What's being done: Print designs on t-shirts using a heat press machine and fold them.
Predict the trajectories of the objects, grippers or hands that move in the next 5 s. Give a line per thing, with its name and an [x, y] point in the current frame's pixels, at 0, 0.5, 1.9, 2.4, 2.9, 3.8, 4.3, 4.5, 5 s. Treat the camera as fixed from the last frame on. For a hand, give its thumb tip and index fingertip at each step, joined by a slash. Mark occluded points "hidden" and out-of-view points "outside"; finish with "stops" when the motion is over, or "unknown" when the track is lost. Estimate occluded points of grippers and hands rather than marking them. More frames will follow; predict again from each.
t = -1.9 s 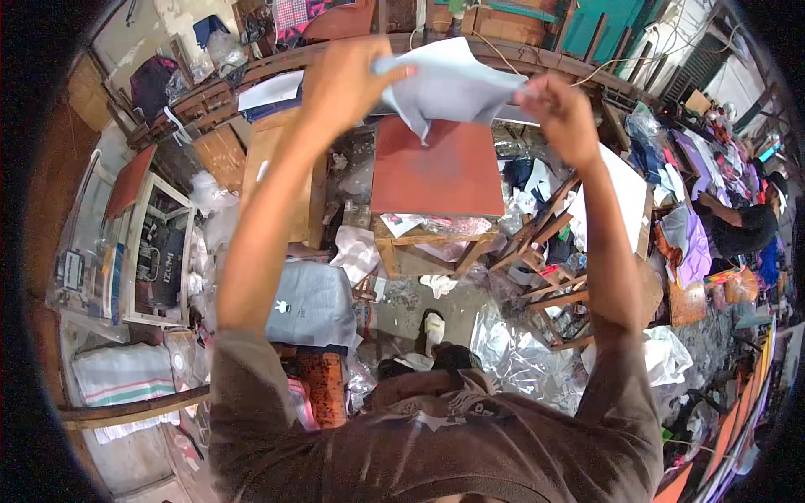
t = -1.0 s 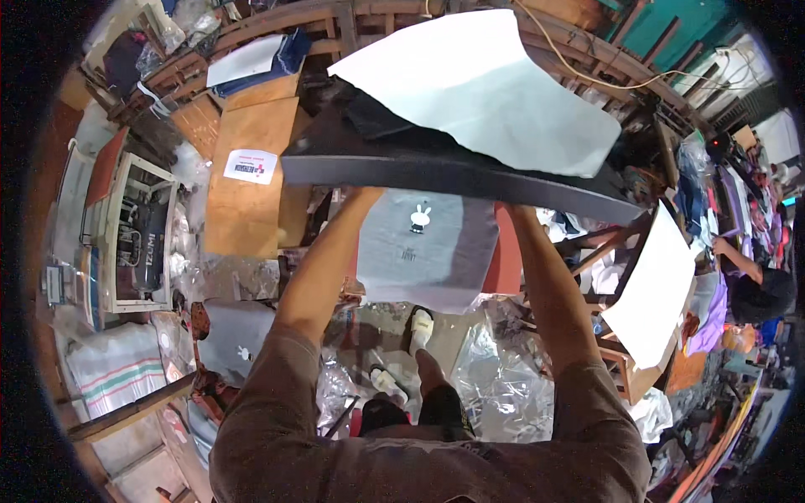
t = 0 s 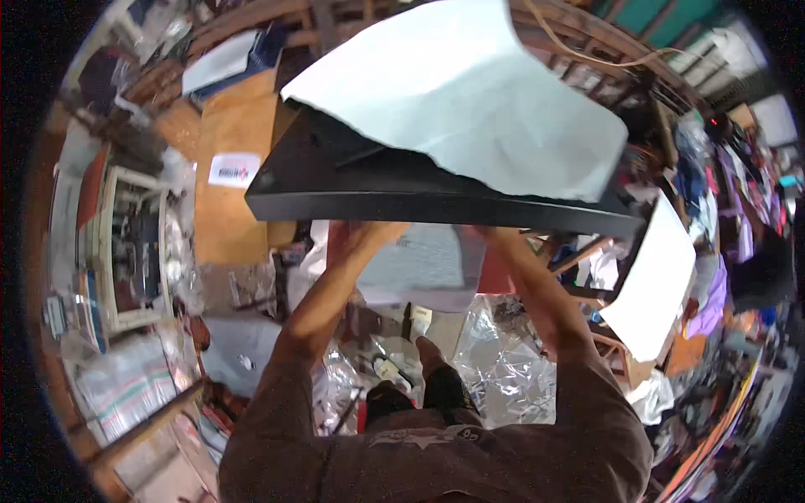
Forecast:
gray shirt panel with bunny print: [421, 259] [393, 307] stops
gray shirt panel with bunny print: [241, 352] [241, 352] [241, 352] [241, 352] [241, 352] [241, 352] [241, 352] [241, 352] [261, 347]
white protective sheet: [465, 101] [444, 71] [425, 223] [419, 208] hidden hidden hidden hidden hidden
black heat press lid with lever: [440, 182] [440, 182] [440, 182] [442, 150] [425, 206] [421, 217] [418, 215] [418, 213] [417, 221]
left hand: [409, 202]/[400, 195] [381, 298]/[376, 281] [376, 183]/[347, 165] [420, 221]/[401, 198] [346, 365]/[343, 362] [351, 396]/[349, 390] [333, 390]/[331, 387] [326, 396]/[320, 391] [305, 379]/[305, 378]
right hand: [468, 184]/[475, 172] [485, 180]/[510, 82] [480, 341]/[472, 315] unknown

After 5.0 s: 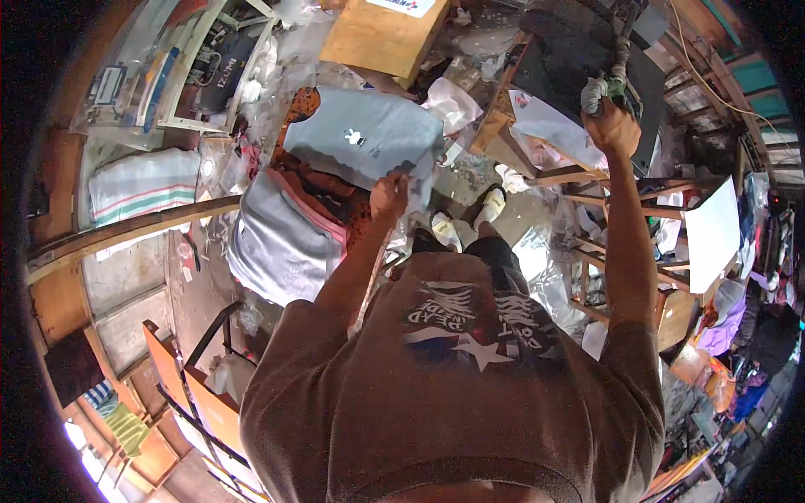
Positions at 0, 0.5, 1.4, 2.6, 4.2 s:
black cloth: [569, 53] [569, 53] [569, 53] [569, 53] [621, 28]
black heat press lid with lever: [589, 82] [591, 77] [590, 78] [591, 78] [658, 55]
left hand: [404, 180]/[402, 181] [443, 202]/[445, 205] [421, 235]/[418, 240] [413, 239]/[412, 246] outside/[612, 2]
right hand: [585, 112]/[601, 105] [586, 115]/[602, 106] [588, 114]/[605, 82] [583, 106]/[613, 72] unknown

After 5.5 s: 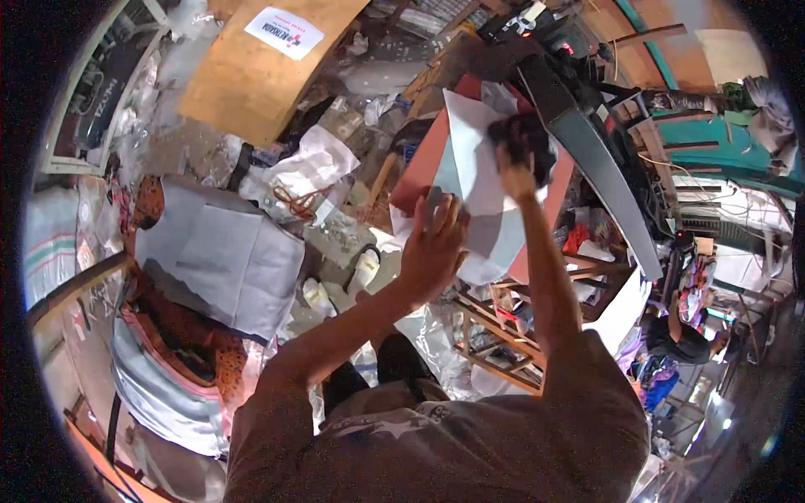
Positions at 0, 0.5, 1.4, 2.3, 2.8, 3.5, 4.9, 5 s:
gray shirt panel with bunny print: [484, 233] [484, 233] [484, 233] [484, 233] [484, 233] [484, 233] [508, 237] [495, 238]
white protective sheet: [478, 157] [478, 157] [478, 157] [486, 152] [533, 129] [634, 89] [623, 100] [623, 100]
black cloth: [522, 145] [512, 169] [615, 124] [624, 157] [624, 157] [624, 157] hidden hidden
left hand: [468, 252]/[465, 219] [406, 301]/[404, 286] [319, 310]/[319, 307] [472, 211]/[472, 176] [464, 198]/[459, 154] [404, 240]/[389, 224] [396, 351]/[378, 310] [393, 375]/[379, 347]
right hand: [483, 160]/[492, 137] [482, 179]/[501, 158] [638, 175]/[627, 172] [504, 173]/[502, 174] [578, 183]/[573, 175] [667, 102]/[646, 88] [585, 288]/[576, 288] [539, 308]/[532, 304]

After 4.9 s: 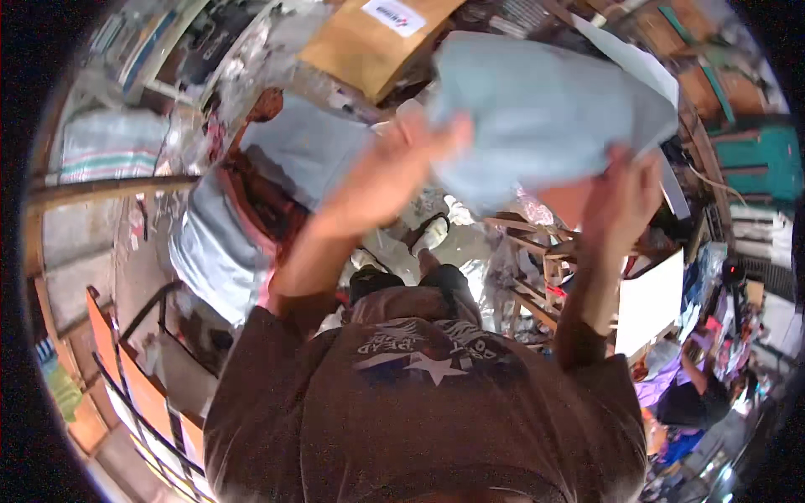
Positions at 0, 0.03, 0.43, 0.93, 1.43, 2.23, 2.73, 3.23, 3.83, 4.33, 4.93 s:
gray shirt panel with bunny print: [541, 116] [536, 127] [421, 282] [152, 181] [146, 212] [227, 243] [234, 244] stops
gray shirt panel with bunny print: [308, 148] [308, 148] [308, 148] [308, 148] [308, 148] [308, 148] [308, 148] [308, 148] [312, 157] [216, 104] [160, 336]
left hand: [457, 120]/[449, 127] [450, 174]/[442, 178] [357, 285]/[369, 283] [54, 219]/[61, 202] [112, 270]/[120, 260] [189, 273]/[173, 272] [204, 228]/[187, 216] [251, 229]/[236, 209] [286, 169]/[282, 163] [184, 127]/[179, 129] [72, 283]/[96, 273]
right hand: [603, 163]/[597, 167] [571, 190]/[566, 189] [444, 269]/[439, 267] [118, 104]/[124, 90] [140, 189]/[140, 177] [255, 246]/[254, 224] [325, 231]/[328, 227] [344, 170]/[345, 160] [323, 133]/[315, 127] [241, 67]/[246, 57] [248, 321]/[257, 284]

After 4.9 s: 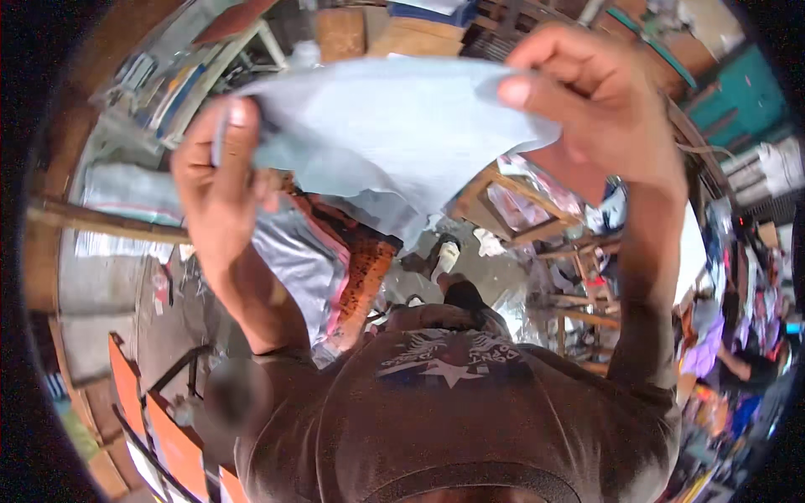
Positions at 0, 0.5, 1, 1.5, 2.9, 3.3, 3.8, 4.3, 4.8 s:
gray shirt panel with bunny print: [390, 132] [601, 168] [634, 98] [561, 146] [541, 186] [541, 187] [546, 170] [563, 152] [563, 152]
white protective sheet: [606, 59] [606, 59] [606, 59] [606, 59] [606, 59] [606, 59] [606, 59] [606, 59] [589, 54]
left hand: [244, 98]/[272, 113] [562, 29]/[547, 47] [628, 27]/[615, 33] [524, 199]/[520, 192] [524, 114]/[518, 108] [526, 102]/[519, 96] [552, 126]/[547, 117] [553, 157]/[556, 136] [485, 209]/[480, 199]
right hand: [509, 89]/[508, 79] [690, 127]/[683, 122] [689, 103]/[685, 103] [582, 211]/[582, 210] [590, 158]/[596, 152] [582, 150]/[589, 144] [566, 144]/[572, 131] [570, 137]/[573, 120] [591, 70]/[590, 60]

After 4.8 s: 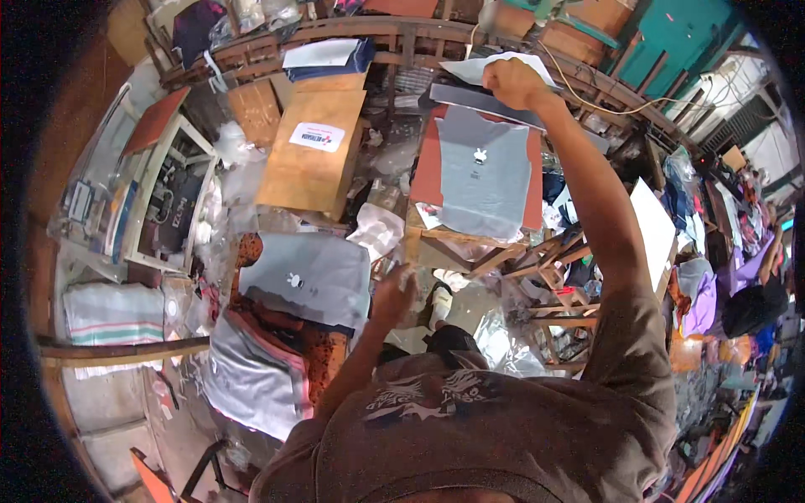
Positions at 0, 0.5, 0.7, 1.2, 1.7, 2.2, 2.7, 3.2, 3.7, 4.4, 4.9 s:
white protective sheet: [484, 68] [467, 72] [434, 127] [477, 205] [493, 180] [478, 173] [480, 150] [480, 150] [480, 150] hidden hidden
black heat press lid with lever: [488, 98] [488, 98] [488, 98] [488, 98] [488, 98] [488, 98] [488, 98] [488, 98] [488, 98] [477, 150] [470, 172]
left hand: [415, 279]/[409, 268] [404, 256]/[402, 252] [389, 249]/[390, 246] [451, 190]/[447, 185] [470, 165]/[461, 147] [456, 153]/[450, 141] [426, 205]/[420, 195] [368, 301]/[360, 294] [364, 300]/[355, 291] [372, 310]/[367, 303] [384, 300]/[383, 298]
right hand: [485, 91]/[482, 79] [482, 92]/[493, 89] [468, 159]/[474, 160] [501, 173]/[502, 178] [505, 146]/[507, 142] [489, 175]/[493, 163] [482, 177]/[492, 157] [479, 180]/[487, 158] [501, 80]/[494, 67] [527, 163]/[536, 156] [495, 208]/[505, 191]

